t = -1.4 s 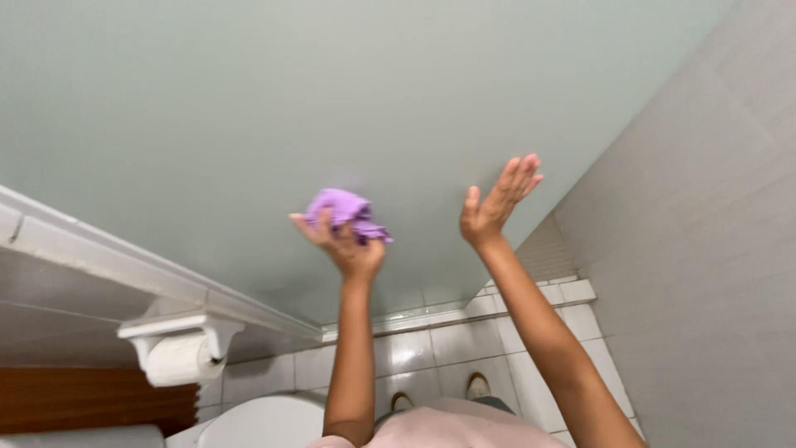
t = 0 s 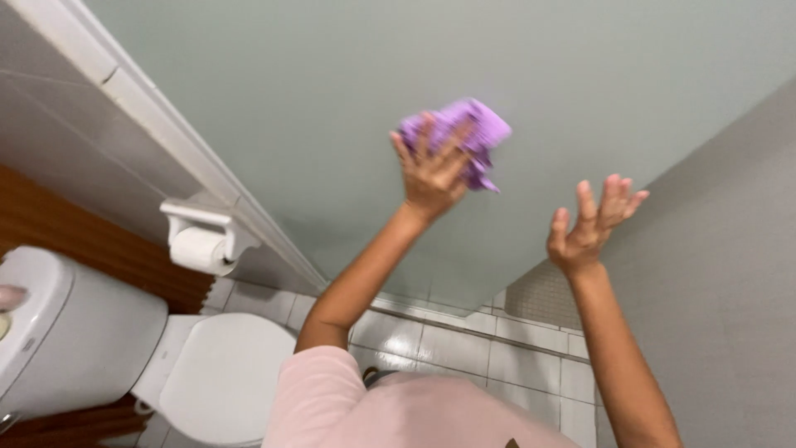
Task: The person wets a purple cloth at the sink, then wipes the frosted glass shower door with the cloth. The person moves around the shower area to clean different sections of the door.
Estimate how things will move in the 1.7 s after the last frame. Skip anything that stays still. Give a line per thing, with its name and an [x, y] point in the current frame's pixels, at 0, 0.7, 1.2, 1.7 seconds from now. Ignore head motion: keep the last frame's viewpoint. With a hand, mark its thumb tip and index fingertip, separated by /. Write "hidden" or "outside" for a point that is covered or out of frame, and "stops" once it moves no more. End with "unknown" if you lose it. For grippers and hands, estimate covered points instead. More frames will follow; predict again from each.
purple cloth: [460, 137] [260, 129] [391, 221] [310, 174]
left hand: [472, 163]/[472, 148] [284, 148]/[260, 120] [381, 230]/[398, 231] [318, 183]/[278, 156]
right hand: [563, 210]/[582, 183] [492, 166]/[502, 143] [497, 156]/[519, 128] [496, 159]/[515, 143]

